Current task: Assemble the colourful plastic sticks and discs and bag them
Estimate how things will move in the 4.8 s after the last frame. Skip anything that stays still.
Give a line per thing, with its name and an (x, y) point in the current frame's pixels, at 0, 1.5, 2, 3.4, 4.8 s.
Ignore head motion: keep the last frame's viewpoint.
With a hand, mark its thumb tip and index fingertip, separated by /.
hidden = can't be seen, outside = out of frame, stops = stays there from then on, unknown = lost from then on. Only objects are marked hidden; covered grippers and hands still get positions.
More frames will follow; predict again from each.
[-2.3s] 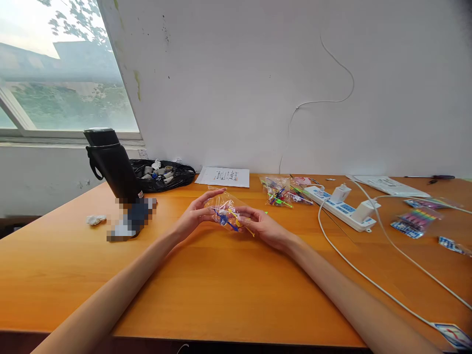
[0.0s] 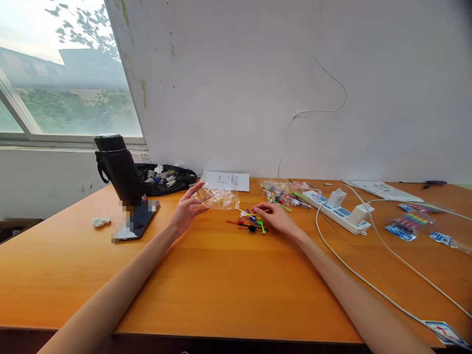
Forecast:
clear plastic bag: (219, 199) (234, 203) (236, 204) (238, 205) (197, 201)
left hand: (202, 202)/(205, 183) (222, 215)/(223, 193) (220, 216)/(222, 194) (220, 216)/(221, 190) (183, 203)/(182, 197)
right hand: (254, 208)/(252, 212) (252, 206)/(249, 203) (254, 207)/(249, 197) (257, 205)/(253, 191) (260, 212)/(253, 211)

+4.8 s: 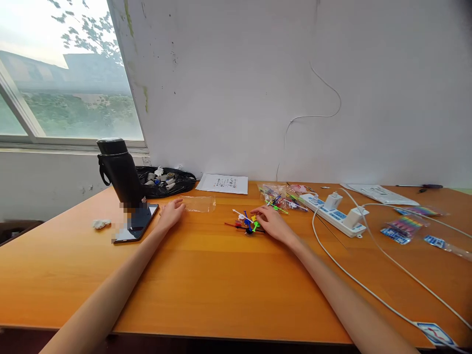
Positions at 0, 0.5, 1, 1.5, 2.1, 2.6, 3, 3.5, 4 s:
white plastic stick: (241, 215) (242, 216) (241, 215) (242, 221) (237, 228) (244, 210) (235, 222) (234, 218) (239, 215)
white plastic disc: (241, 216) (241, 217) (240, 216) (242, 222) (241, 231) (244, 211) (233, 223) (230, 226) (224, 221)
yellow plastic stick: (247, 222) (240, 227) (234, 231) (239, 236) (245, 248) (248, 253) stops
yellow plastic disc: (247, 222) (240, 228) (235, 233) (240, 237) (242, 249) (244, 252) stops
green stick with disc: (255, 225) (249, 234) (245, 234) (244, 238) (250, 252) (255, 259) stops
black stick with disc: (250, 230) (242, 235) (238, 241) (242, 245) (244, 259) (244, 265) stops
left hand: (182, 205)/(182, 199) (224, 222)/(231, 211) (230, 237)/(240, 225) (236, 248)/(248, 235) (241, 262)/(256, 246) (242, 241)/(247, 236) (236, 225)/(238, 225) (235, 228)/(232, 231) (227, 222)/(226, 226)
right hand: (258, 214)/(251, 214) (245, 225)/(243, 227) (244, 218)/(243, 220) (246, 222)/(239, 220) (241, 236)/(236, 233) (245, 215)/(242, 211) (236, 222)/(232, 219) (234, 220)/(233, 226) (241, 217)/(238, 216)

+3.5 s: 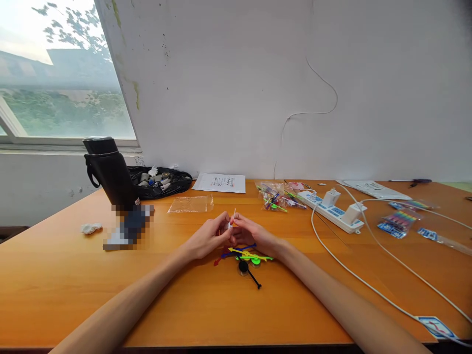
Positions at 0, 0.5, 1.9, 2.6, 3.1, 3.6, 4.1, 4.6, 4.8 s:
white plastic disc: (229, 226) (222, 222) hidden hidden (227, 216) (228, 220) (229, 218) (267, 215) (269, 216)
left hand: (235, 229)/(231, 232) (226, 223)/(225, 227) (232, 211)/(229, 218) (231, 209)/(228, 215) (230, 206)/(228, 220) (231, 208)/(230, 225) (229, 207)/(230, 229) (241, 227)/(237, 234) (242, 234)/(238, 238)
right hand: (233, 220)/(233, 227) (240, 217)/(237, 216) (244, 213)/(241, 213) (241, 212)/(242, 214) (237, 211)/(237, 209) (227, 225)/(230, 218) (229, 222)/(229, 217) (265, 215)/(269, 215) (265, 219)/(271, 218)

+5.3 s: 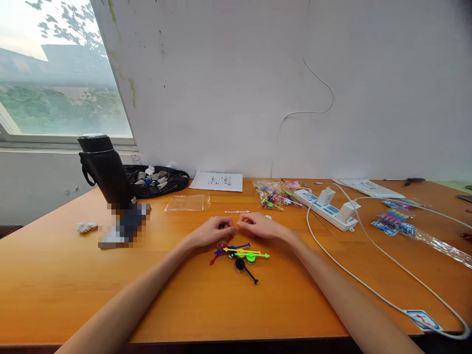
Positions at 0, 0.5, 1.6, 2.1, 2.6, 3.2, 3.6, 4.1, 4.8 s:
blue plastic stick: (236, 248) (231, 245) (231, 213) (232, 215) (236, 205) (227, 212) (232, 212) stops
blue plastic disc: hidden (231, 246) (231, 213) (232, 220) (223, 212) (213, 206) (216, 206) (225, 214) (280, 218)
left hand: (237, 231)/(231, 237) (234, 220)/(230, 233) (230, 211)/(230, 216) (234, 215)/(231, 222) (225, 207)/(224, 214) (215, 201)/(214, 208) (218, 200)/(219, 209) (225, 205)/(227, 220) (236, 235)/(238, 236)
right hand: (240, 221)/(245, 226) (242, 238)/(240, 234) (237, 224)/(228, 208) (236, 216)/(234, 218) (239, 208)/(238, 207) (235, 212)/(233, 210) (234, 210)/(232, 207) (225, 218)/(225, 212) (276, 218)/(284, 222)

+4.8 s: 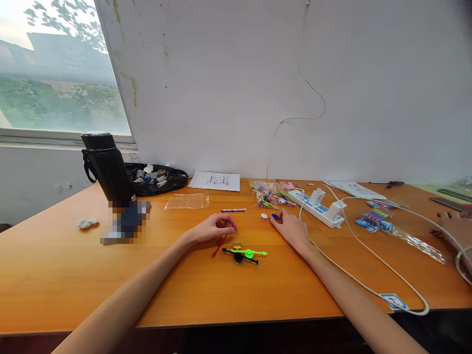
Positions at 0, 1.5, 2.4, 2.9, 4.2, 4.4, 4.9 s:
yellow plastic stick: (237, 249) (231, 214) (234, 214) (234, 217) (232, 213) (233, 205) (225, 208)
yellow plastic disc: (237, 248) (230, 213) (231, 213) (232, 217) (221, 213) (209, 205) (209, 204)
left hand: (236, 231)/(237, 233) (229, 208)/(228, 213) (237, 217)/(236, 216) (238, 221)/(234, 222) (228, 215)/(226, 218) (217, 206)/(215, 207) (217, 209)/(215, 204)
right hand: (272, 217)/(279, 220) (233, 213)/(230, 211) (235, 215)/(229, 211) (235, 216)/(235, 216) (233, 214)/(233, 217) (236, 209)/(235, 208) (233, 209)/(230, 210)

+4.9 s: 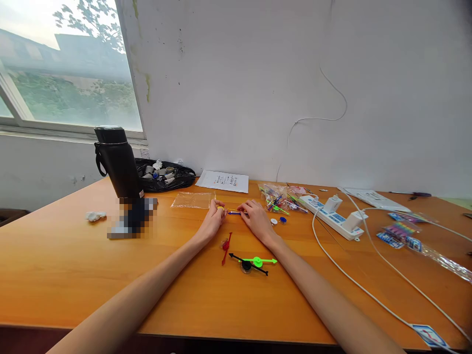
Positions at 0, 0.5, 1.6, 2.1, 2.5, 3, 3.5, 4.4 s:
yellow plastic stick: (233, 210) hidden (245, 212) (245, 212) (245, 212) (245, 212) hidden hidden
yellow plastic disc: (218, 206) (224, 211) (266, 206) (270, 211) (274, 215) stops
red stick with disc: (226, 247) (226, 247) (226, 247) (226, 247) (225, 246) (225, 242) (233, 210) (234, 222)
left hand: (225, 211)/(223, 206) (228, 212)/(229, 207) (229, 212)/(235, 208) (194, 218)/(194, 216) (144, 214)/(141, 216) (233, 217)/(234, 220) (230, 212)/(234, 206) (237, 214)/(234, 222)
right hand: (242, 211)/(238, 212) (238, 213)/(233, 208) (264, 210)/(263, 207) (267, 211)/(266, 211) (232, 246)/(236, 239) (233, 239)/(232, 240) (240, 212)/(240, 216) (239, 216)/(237, 219)

